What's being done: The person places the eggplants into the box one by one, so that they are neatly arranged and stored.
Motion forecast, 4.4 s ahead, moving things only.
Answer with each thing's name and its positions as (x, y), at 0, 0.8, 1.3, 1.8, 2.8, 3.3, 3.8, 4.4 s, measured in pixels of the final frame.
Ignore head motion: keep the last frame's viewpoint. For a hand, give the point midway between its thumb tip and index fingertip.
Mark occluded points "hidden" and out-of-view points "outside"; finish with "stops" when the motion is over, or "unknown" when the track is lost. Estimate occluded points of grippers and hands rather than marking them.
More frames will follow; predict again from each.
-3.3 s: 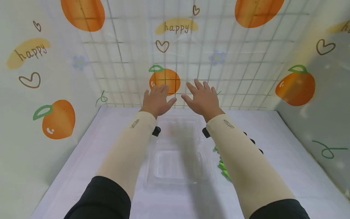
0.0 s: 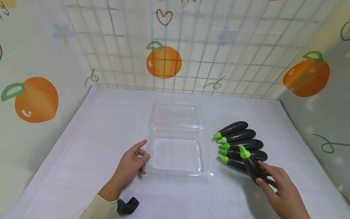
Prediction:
dark purple eggplant with green stem: (252, 165) (206, 130) (187, 127) (183, 131) (177, 140) stops
dark purple eggplant with green stem: (237, 164) (237, 164) (237, 164) (237, 164) (237, 164) (237, 164) (245, 161) (251, 158)
right hand: (263, 167) (224, 130) (203, 129) (198, 134) (244, 144) (256, 155) (256, 161) (261, 161)

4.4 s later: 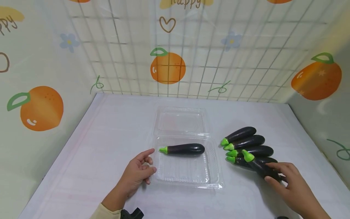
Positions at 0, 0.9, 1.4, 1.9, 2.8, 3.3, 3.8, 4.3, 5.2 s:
dark purple eggplant with green stem: (261, 167) (242, 149) (205, 145) (187, 149) (186, 177) stops
dark purple eggplant with green stem: (243, 161) (243, 161) (243, 161) (243, 161) (243, 161) (243, 161) (243, 161) (243, 161) (256, 159)
right hand: (271, 168) (253, 151) (219, 146) (201, 149) (201, 149) (236, 141) (262, 151) (267, 154) (267, 160)

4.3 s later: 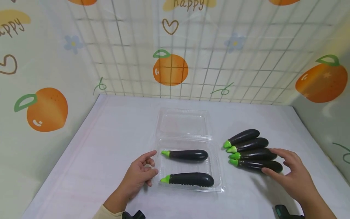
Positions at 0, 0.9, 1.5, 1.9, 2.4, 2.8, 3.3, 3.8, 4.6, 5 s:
dark purple eggplant with green stem: (257, 165) (260, 161) (264, 147) (246, 140) (212, 145) (192, 161) (187, 163) stops
right hand: (271, 156) (271, 163) (269, 149) (256, 144) (225, 148) (214, 154) (218, 148) (223, 146) (237, 145) (246, 144)

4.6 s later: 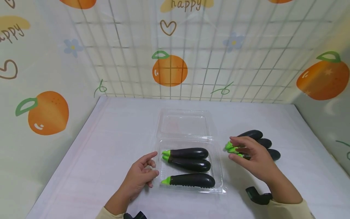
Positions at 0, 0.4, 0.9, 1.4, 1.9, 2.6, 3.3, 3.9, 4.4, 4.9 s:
dark purple eggplant with green stem: (271, 155) (271, 155) (271, 155) (271, 155) (258, 156) (260, 156) (249, 149) (239, 145) (226, 141) (212, 138)
right hand: (237, 145) (247, 144) (266, 144) (270, 146) (270, 152) (268, 153) (262, 148) (253, 145) (240, 141) (225, 138)

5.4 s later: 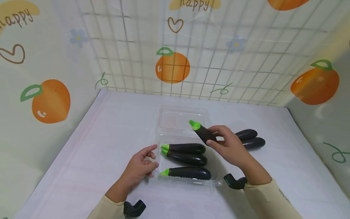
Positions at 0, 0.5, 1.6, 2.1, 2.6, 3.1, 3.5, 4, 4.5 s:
dark purple eggplant with green stem: (204, 133) (199, 133) (188, 141) stops
right hand: (217, 135) (214, 135) (218, 134) (227, 130) (242, 131) (247, 135) (252, 136) (256, 137) (254, 140)

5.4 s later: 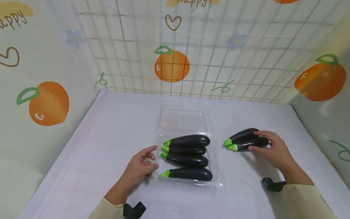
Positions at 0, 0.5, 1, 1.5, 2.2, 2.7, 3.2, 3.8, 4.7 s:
dark purple eggplant with green stem: (249, 144) (249, 144) (250, 144) (251, 143) (253, 141) (254, 139) (252, 134) (244, 133) (233, 131)
right hand: (258, 138) (258, 138) (258, 143) (259, 143) (262, 141) (264, 140) (263, 134) (255, 132) (244, 131)

